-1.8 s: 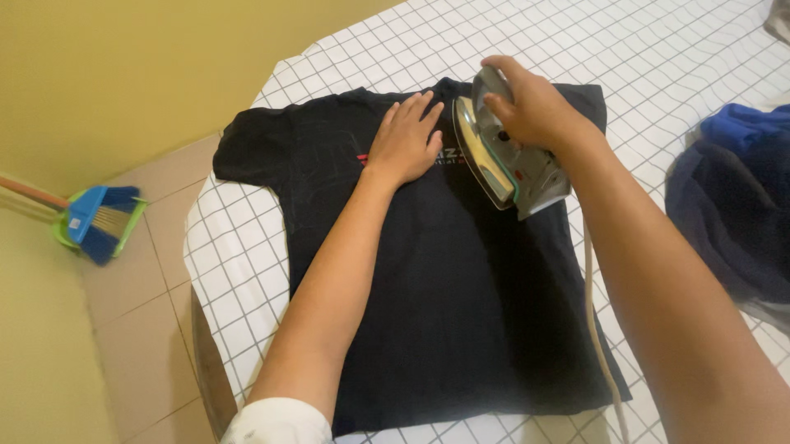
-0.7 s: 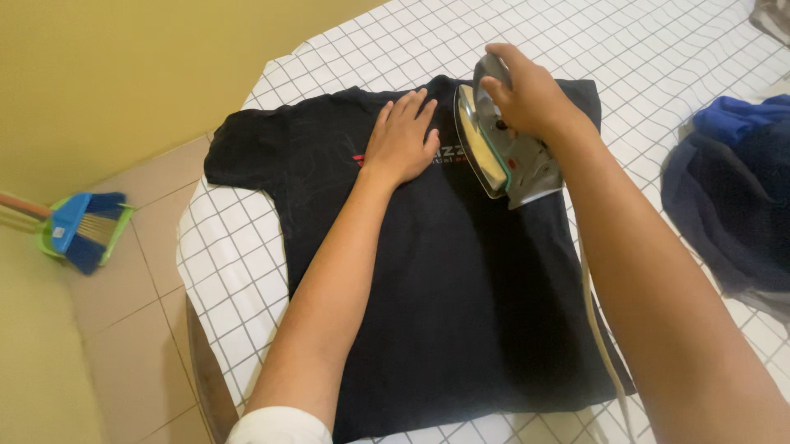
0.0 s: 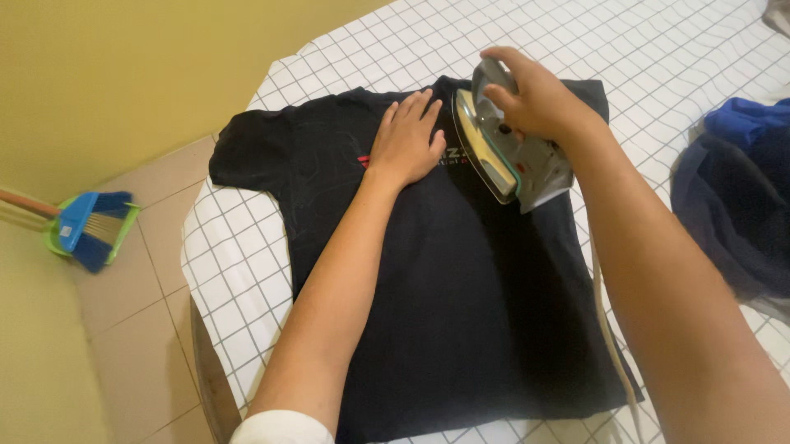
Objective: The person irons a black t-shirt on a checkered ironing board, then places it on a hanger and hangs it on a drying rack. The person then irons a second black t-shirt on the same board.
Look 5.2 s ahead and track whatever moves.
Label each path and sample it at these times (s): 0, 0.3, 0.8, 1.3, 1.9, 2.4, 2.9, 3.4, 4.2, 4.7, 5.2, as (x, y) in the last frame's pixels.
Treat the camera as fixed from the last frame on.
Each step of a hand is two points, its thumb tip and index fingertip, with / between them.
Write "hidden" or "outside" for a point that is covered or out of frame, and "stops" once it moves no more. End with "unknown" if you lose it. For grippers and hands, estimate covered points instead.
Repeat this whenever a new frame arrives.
grey and chrome clothes iron: (511, 143) (511, 146) (515, 144) (510, 149) (509, 157) (512, 168) (503, 166) (506, 170) (497, 174) (478, 158) (469, 166)
left hand: (442, 134)/(437, 101) (441, 134)/(437, 101) (442, 135)/(437, 102) (441, 135)/(437, 101) (435, 133)/(434, 101) (418, 135)/(419, 109) (384, 171)/(373, 134) (396, 212)/(377, 144) (406, 224)/(375, 140) (403, 229)/(364, 135) (399, 216)/(361, 145)
right hand: (489, 92)/(493, 53) (492, 96)/(493, 56) (498, 97)/(498, 56) (496, 99)/(496, 58) (496, 111)/(494, 66) (487, 135)/(476, 88) (492, 137)/(483, 102) (491, 142)/(477, 111) (479, 147)/(457, 123) (458, 138)/(444, 113) (431, 137)/(418, 108)

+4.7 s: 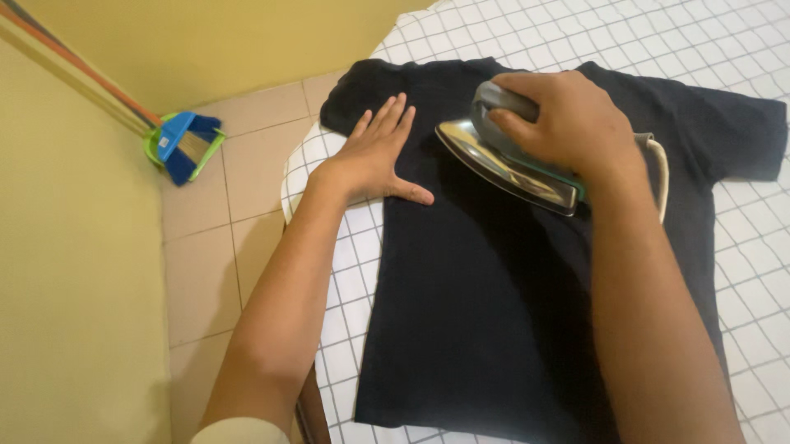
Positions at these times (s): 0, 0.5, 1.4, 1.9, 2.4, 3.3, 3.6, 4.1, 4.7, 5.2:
grey and chrome clothes iron: (521, 150) (508, 156) (495, 156) (491, 162) (498, 162) (495, 166) (495, 169) (510, 188) (512, 180) (507, 182)
left hand: (429, 208)/(412, 107) (427, 194)/(406, 116) (423, 201)/(390, 118) (422, 201)/(388, 117) (401, 176)/(394, 117) (396, 173)/(395, 117) (394, 171)/(396, 119) (401, 173)/(410, 126) (410, 242)/(415, 139) (407, 240)/(411, 137)
right hand: (503, 125)/(496, 96) (475, 118)/(469, 86) (470, 129)/(455, 90) (462, 136)/(447, 98) (471, 136)/(455, 97) (473, 145)/(458, 107) (472, 149)/(457, 112) (490, 164)/(468, 130) (495, 163)/(476, 128) (490, 167)/(470, 133)

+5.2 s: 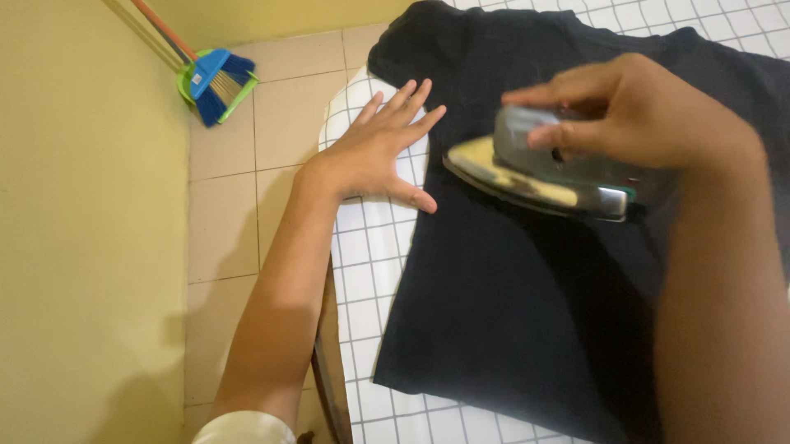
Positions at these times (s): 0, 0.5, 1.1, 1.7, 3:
left hand: (431, 221)/(443, 107) (433, 216)/(438, 106) (442, 195)/(451, 112) (458, 203)/(454, 117) (456, 204)/(451, 121)

